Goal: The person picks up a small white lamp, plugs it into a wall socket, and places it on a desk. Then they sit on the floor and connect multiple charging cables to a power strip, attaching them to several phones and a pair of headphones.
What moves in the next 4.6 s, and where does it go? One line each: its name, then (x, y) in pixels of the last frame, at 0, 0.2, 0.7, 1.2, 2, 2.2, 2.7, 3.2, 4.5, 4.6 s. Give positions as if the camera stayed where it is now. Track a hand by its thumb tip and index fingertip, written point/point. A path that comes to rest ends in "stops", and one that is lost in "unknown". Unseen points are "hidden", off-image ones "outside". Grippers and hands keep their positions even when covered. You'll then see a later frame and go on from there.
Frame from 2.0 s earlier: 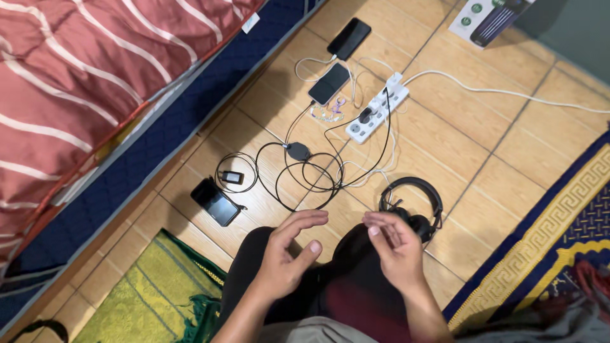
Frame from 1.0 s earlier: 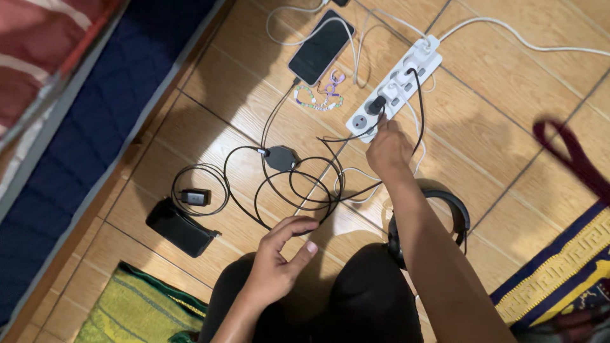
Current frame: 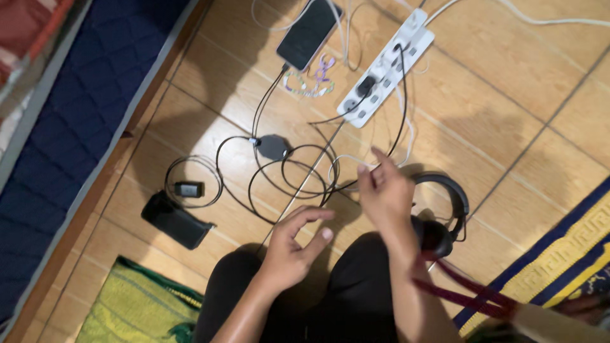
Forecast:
black charger adapter: (365, 87) (365, 87) (352, 99) (355, 93) (333, 189) (351, 213) (364, 264) (362, 310) (237, 120) (233, 123)
short black charging cable: (305, 146) (305, 146) (305, 146) (295, 145) (299, 167) (301, 188) (294, 253) (278, 274) (250, 235) (253, 235)
left hand: (328, 232)/(328, 216) (334, 203)/(333, 193) (363, 107)/(347, 93) (369, 93)/(354, 93) (343, 211)/(330, 185) (335, 310)/(324, 268) outside/(307, 337) outside (248, 313)/(242, 308) (247, 309)/(242, 305)
right hand: (360, 167)/(372, 150) (360, 146)/(371, 131) (357, 118)/(374, 98) (349, 124)/(369, 101) (343, 197)/(336, 179) (358, 227)/(351, 210) (358, 330)/(356, 304) outside (214, 136)/(221, 113) (213, 139)/(220, 110)

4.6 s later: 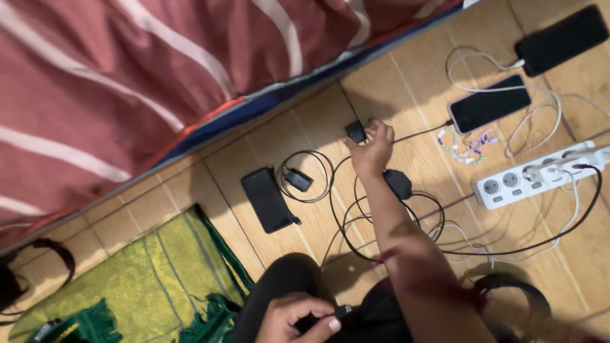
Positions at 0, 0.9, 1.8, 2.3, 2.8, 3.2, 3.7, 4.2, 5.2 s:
black charger adapter: (356, 131) (331, 124) stops
short black charging cable: (334, 243) (396, 194) (392, 182) (383, 180) outside hidden hidden hidden (311, 317)
phone in lilac case with beaded charm: (489, 104) (489, 104) (479, 92) (456, 114) (399, 270) hidden hidden hidden (380, 139)
left hand: (335, 320)/(331, 313) (387, 206)/(376, 206) (457, 127)/(456, 87) (450, 147)/(421, 120) outside/(358, 287) unknown
right hand: (346, 139)/(372, 121) (437, 167)/(441, 163) (434, 160)/(439, 149) (426, 163)/(436, 152) (457, 314)/(418, 276) unknown

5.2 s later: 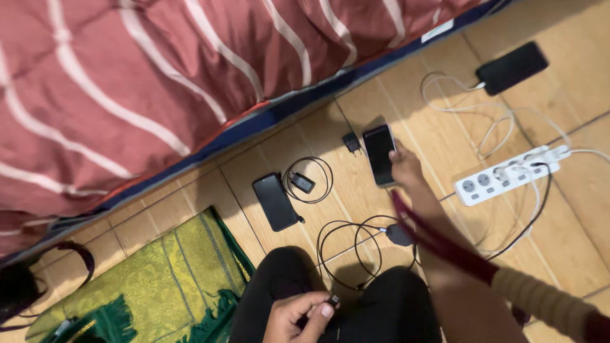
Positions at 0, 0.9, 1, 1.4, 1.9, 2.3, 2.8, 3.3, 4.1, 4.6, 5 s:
short black charging cable: (334, 284) (320, 279) (301, 272) outside outside outside outside outside outside (331, 309) (361, 180)
phone in lilac case with beaded charm: (381, 155) (367, 156) stops
left hand: (328, 307)/(331, 304) (330, 235)/(339, 229) unknown
right hand: (390, 152)/(393, 139) (337, 325)/(327, 330) (364, 337)/(354, 337) (409, 342)/(398, 337) outside outside outside outside outside (360, 324)/(355, 305) (385, 179)/(383, 171)

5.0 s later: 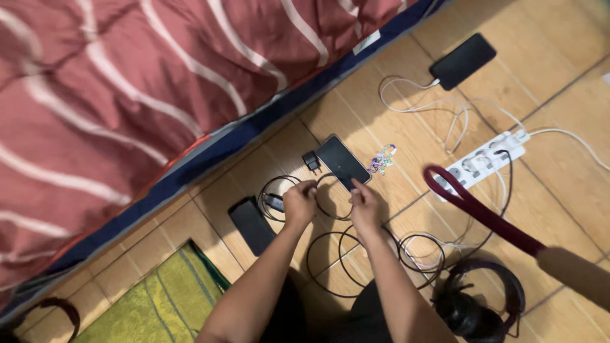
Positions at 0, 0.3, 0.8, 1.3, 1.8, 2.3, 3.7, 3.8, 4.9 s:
short black charging cable: (332, 195) (327, 181) (318, 185) stops
white charger adapter: (471, 166) (471, 166) (471, 166) (471, 166) (471, 166) (471, 166) (457, 182) (454, 185) (450, 256)
white charging cable: (424, 251) (424, 251) (424, 251) (424, 251) (424, 251) (424, 251) (424, 251) (424, 251) (455, 295)
left hand: (312, 190)/(313, 183) (310, 166)/(310, 160) (320, 258)/(326, 247) outside outside (406, 281)/(403, 270) (495, 186)/(478, 171) (505, 187)/(487, 171) (471, 273)/(482, 241)
right hand: (353, 191)/(351, 184) (343, 178)/(347, 171) (379, 247)/(377, 237) outside outside (464, 213)/(485, 187) (467, 191)/(479, 180) (466, 186)/(478, 175) (510, 286)/(511, 270)

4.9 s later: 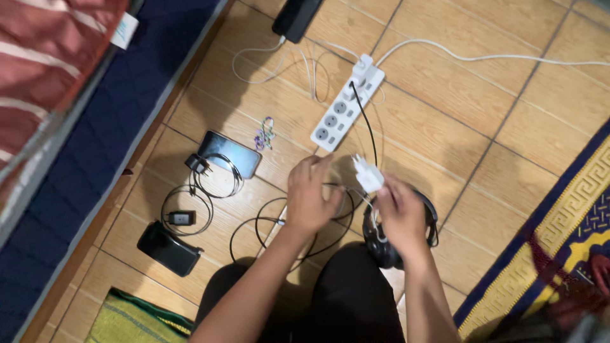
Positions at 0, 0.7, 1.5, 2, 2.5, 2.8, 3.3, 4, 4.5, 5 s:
white charger adapter: (369, 177) (308, 183) (305, 172) (305, 172) (305, 172) (305, 172) (305, 172) (326, 193) (362, 252) hidden
white charging cable: (372, 212) (332, 204) (326, 193) (343, 195) (344, 202) (375, 233) (396, 239) (382, 232) (298, 254) outside
black JBL headphones: (400, 229) (400, 229) (400, 229) (400, 229) (400, 229) (400, 229) (403, 241) (435, 237) (526, 310) outside
long black charging cable: (329, 238) (316, 212) (320, 234) (257, 201) (263, 194) (277, 200) stops
left hand: (338, 195)/(331, 164) (312, 201)/(313, 194) (333, 255)/(336, 251) (210, 183)/(217, 184) (234, 175)/(213, 165) (300, 223)/(298, 211) (374, 273)/(374, 273) (383, 302)/(378, 288) outside outside
right hand: (377, 189)/(377, 174) (333, 173)/(332, 162) (347, 190)/(348, 186) (354, 208)/(361, 191) (354, 204)/(350, 200) (382, 253)/(374, 241) (409, 279)/(414, 261) (433, 279)/(449, 272) outside outside

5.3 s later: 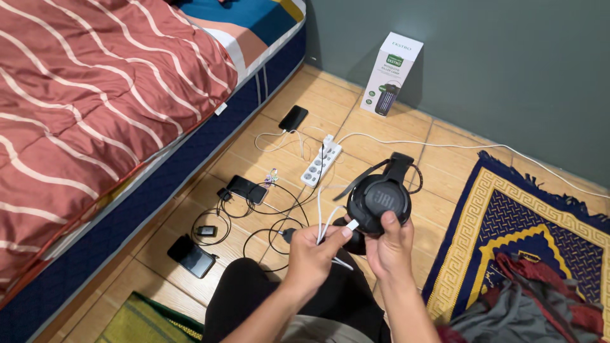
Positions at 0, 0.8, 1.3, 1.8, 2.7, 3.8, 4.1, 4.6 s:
white charger adapter: hidden hidden hidden hidden (344, 245) (391, 233) (374, 237) (387, 215)
white charging cable: (324, 219) (319, 237) (323, 222) (317, 214) (282, 113) (245, 162) (281, 179) (325, 190)
black JBL headphones: (379, 198) (400, 182) (406, 205) (387, 197) (384, 204) stops
left hand: (348, 231)/(351, 240) (308, 256)/(317, 267) (312, 239)/(317, 250) (310, 238)/(317, 238) (280, 124)/(285, 129) (275, 178)/(275, 185) (281, 183)/(285, 189) (336, 193)/(339, 193)
right hand: (390, 214)/(378, 195) (423, 183)/(412, 175) (408, 201)/(418, 196) (360, 189)/(380, 188) (344, 240)/(344, 233) (385, 236)/(392, 226) (371, 240)/(374, 231) (364, 224)/(361, 221)

